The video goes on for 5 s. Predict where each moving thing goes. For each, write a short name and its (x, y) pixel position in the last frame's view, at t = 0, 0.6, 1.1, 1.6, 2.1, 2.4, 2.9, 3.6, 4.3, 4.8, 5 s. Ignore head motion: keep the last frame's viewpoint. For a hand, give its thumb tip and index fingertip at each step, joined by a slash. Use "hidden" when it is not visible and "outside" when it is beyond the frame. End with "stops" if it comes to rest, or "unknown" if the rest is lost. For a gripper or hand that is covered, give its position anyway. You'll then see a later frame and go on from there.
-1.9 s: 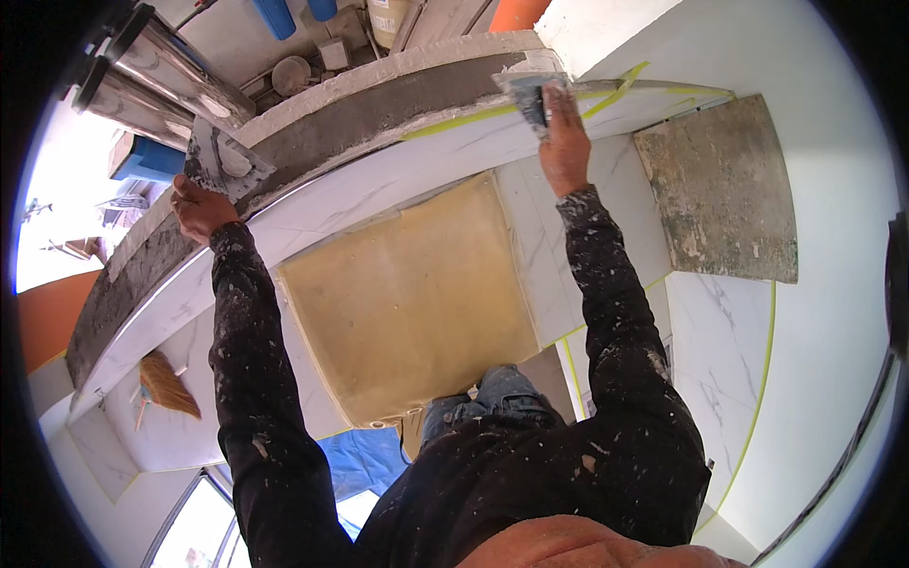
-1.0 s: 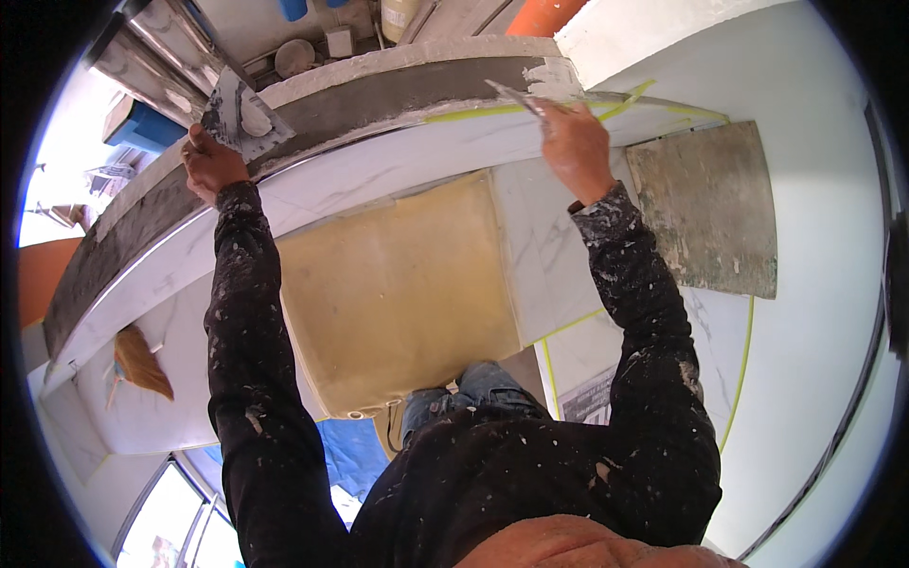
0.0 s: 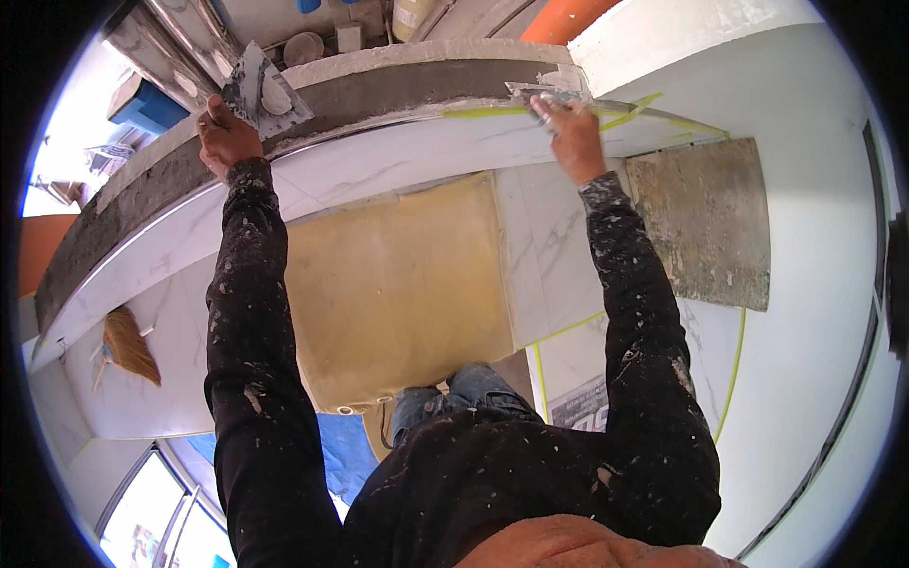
plaster-smeared metal scraper blade: (263, 92) (263, 92) (265, 93) (266, 91) (259, 107) (369, 282) (466, 407) (245, 85) (253, 87) stops
plaster-smeared metal scraper blade: (540, 99) (491, 124) (557, 128) (554, 93) (522, 326) (550, 353) (515, 412) (568, 335) (491, 77) stops
left hand: (218, 100)/(219, 111) (218, 98)/(221, 112) (221, 102)/(223, 113) (219, 98)/(220, 111) (229, 115)/(219, 118) (337, 295)/(350, 262) (458, 423)/(443, 374) (215, 81)/(209, 108) stops
right hand: (555, 125)/(535, 102) (512, 143)/(494, 122) (570, 146)/(552, 122) (562, 109)/(563, 99) (545, 332)/(540, 311) (569, 364)/(568, 355) (540, 426)/(514, 425) (585, 348)/(581, 325) (520, 95)/(496, 74) stops

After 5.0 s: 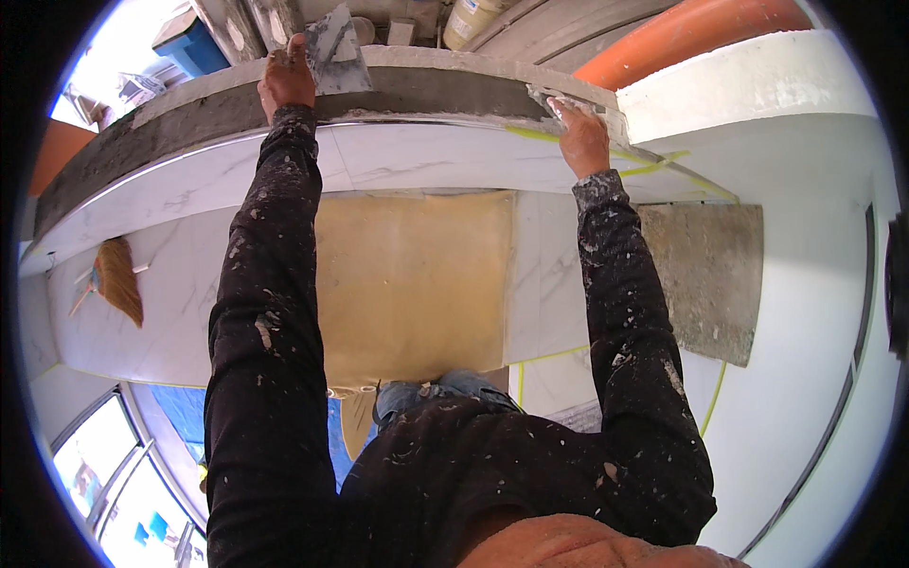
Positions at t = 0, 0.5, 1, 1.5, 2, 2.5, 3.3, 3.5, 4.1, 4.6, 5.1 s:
plaster-smeared metal scraper blade: (550, 102) (569, 107) (573, 128) (578, 145) (578, 108) (540, 108) (543, 86) (608, 111) (611, 120) (599, 119) (580, 109)
right hand: (568, 125)/(553, 101) (588, 127)/(573, 102) (608, 154)/(587, 128) (605, 163)/(582, 134) (593, 135)/(577, 110) (557, 134)/(553, 115) (556, 105)/(557, 95) (605, 119)/(605, 119) (609, 123)/(610, 122) (596, 122)/(598, 119) (595, 130)/(582, 108)

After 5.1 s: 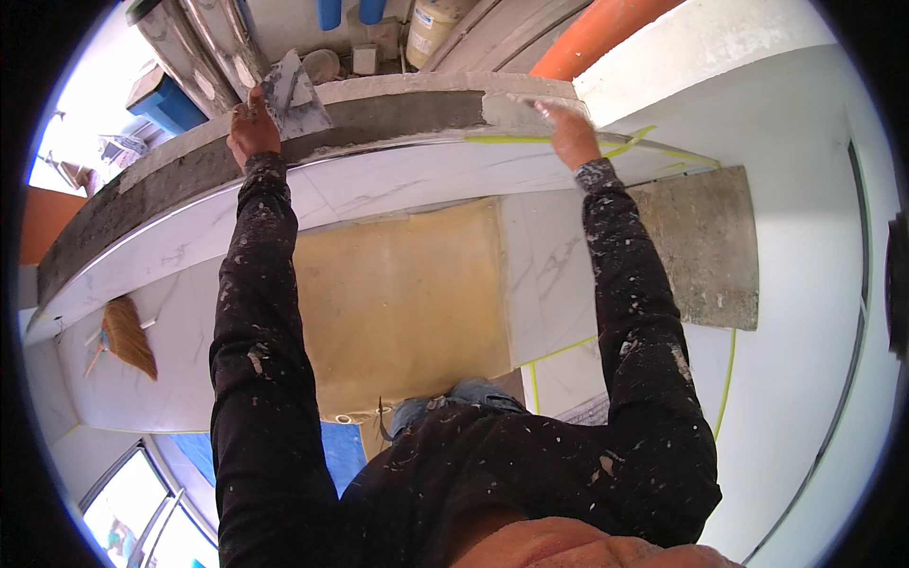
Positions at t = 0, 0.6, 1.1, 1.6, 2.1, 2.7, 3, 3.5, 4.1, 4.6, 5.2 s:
plaster-smeared metal scraper blade: (294, 97) (294, 95) (295, 98) (292, 100) (288, 100) (280, 104) (282, 129) (454, 353) (424, 362) (431, 314) (237, 80)
plaster-smeared metal scraper blade: (537, 105) (488, 111) (488, 105) (498, 105) (588, 129) (487, 272) (526, 373) (520, 394) (520, 384) (583, 378) (550, 156)
left hand: (262, 88)/(250, 105) (258, 86)/(247, 105) (258, 88)/(251, 106) (259, 89)/(250, 106) (255, 89)/(250, 107) (248, 93)/(241, 109) (245, 145)/(251, 142) (420, 349)/(445, 322) (385, 403)/(382, 356) (393, 333)/(414, 320) (252, 100)/(239, 78)
right hand: (555, 123)/(539, 104) (495, 125)/(497, 124) (495, 120)/(486, 99) (505, 116)/(507, 109) (559, 106)/(571, 107) (489, 282)/(492, 268) (535, 384)/(532, 373) (552, 404)/(535, 408) (555, 385)/(544, 380) (607, 379)/(598, 374) (564, 169)/(558, 149)

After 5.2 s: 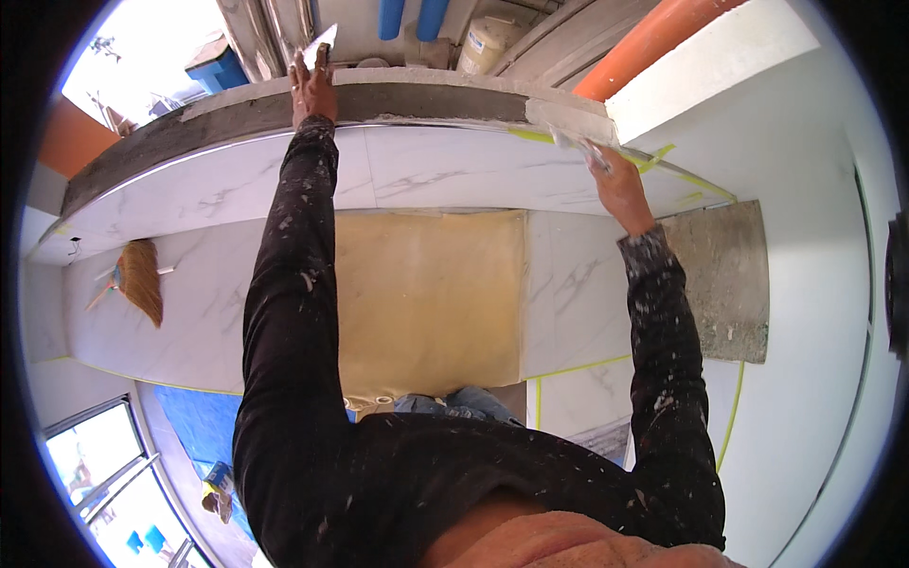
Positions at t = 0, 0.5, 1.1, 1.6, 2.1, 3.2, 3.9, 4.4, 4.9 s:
plaster-smeared metal scraper blade: (579, 148) (538, 117) (531, 111) (557, 120) (577, 138) (527, 114) (530, 115) (556, 124) (556, 130)
left hand: (328, 67)/(322, 45) (322, 67)/(309, 52) stops
right hand: (590, 159)/(587, 143) (562, 138)/(547, 121) (549, 124)/(534, 102) (582, 140)/(563, 115) (599, 152)/(576, 128) (553, 129)/(535, 107) (555, 123)/(538, 102) (580, 143)/(561, 122) (579, 136)/(552, 126)

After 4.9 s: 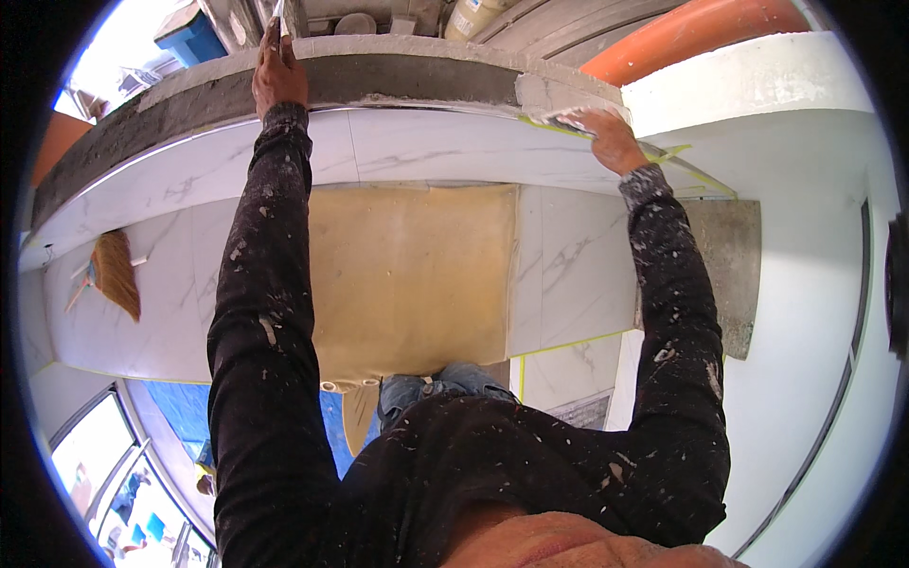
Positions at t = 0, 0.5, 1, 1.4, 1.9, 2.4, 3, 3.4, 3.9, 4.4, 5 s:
plaster-smeared metal scraper blade: (571, 118) (540, 93) (545, 91) (600, 114) (597, 121) (638, 140) (626, 130) (632, 122) (596, 103) (530, 88) (578, 140)
right hand: (596, 128)/(567, 113) (570, 116)/(550, 89) (578, 114)/(556, 87) (616, 149)/(602, 115) (594, 137)/(594, 128) (643, 129)/(643, 126) (632, 143)/(634, 137) (629, 124)/(632, 124) (593, 104)/(596, 101) (551, 98)/(549, 93) (596, 162)/(578, 131)

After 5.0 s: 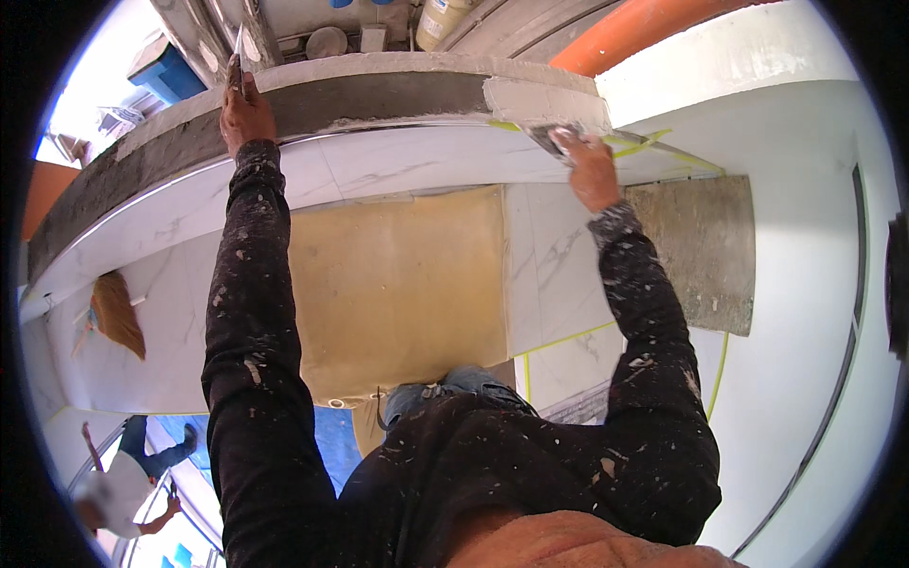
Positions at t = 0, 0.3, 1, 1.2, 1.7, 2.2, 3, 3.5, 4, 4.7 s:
plaster-smeared metal scraper blade: (236, 54) (237, 53) (235, 54) (235, 54) (235, 54) (235, 55) (230, 70) (234, 68) (264, 148) (287, 447)
plaster-smeared metal scraper blade: (554, 138) (537, 104) (609, 136) (617, 122) (488, 90) (521, 176) (571, 167) (606, 212) (542, 357) (393, 469)
left hand: (249, 74)/(236, 59) (248, 74)/(236, 59) (247, 76)/(235, 59) (248, 75)/(236, 60) (247, 74)/(235, 59) (247, 74)/(234, 60) (245, 75)/(231, 61) (249, 80)/(240, 63) (281, 174)/(264, 159) (267, 474)/(262, 442)
right hand: (575, 158)/(553, 129) (568, 115)/(541, 93) (625, 147)/(619, 132) (620, 115)/(619, 115) (504, 93)/(509, 96) (539, 184)/(530, 174) (583, 178)/(580, 169) (612, 228)/(607, 218) (550, 370)/(546, 345) (413, 483)/(380, 460)

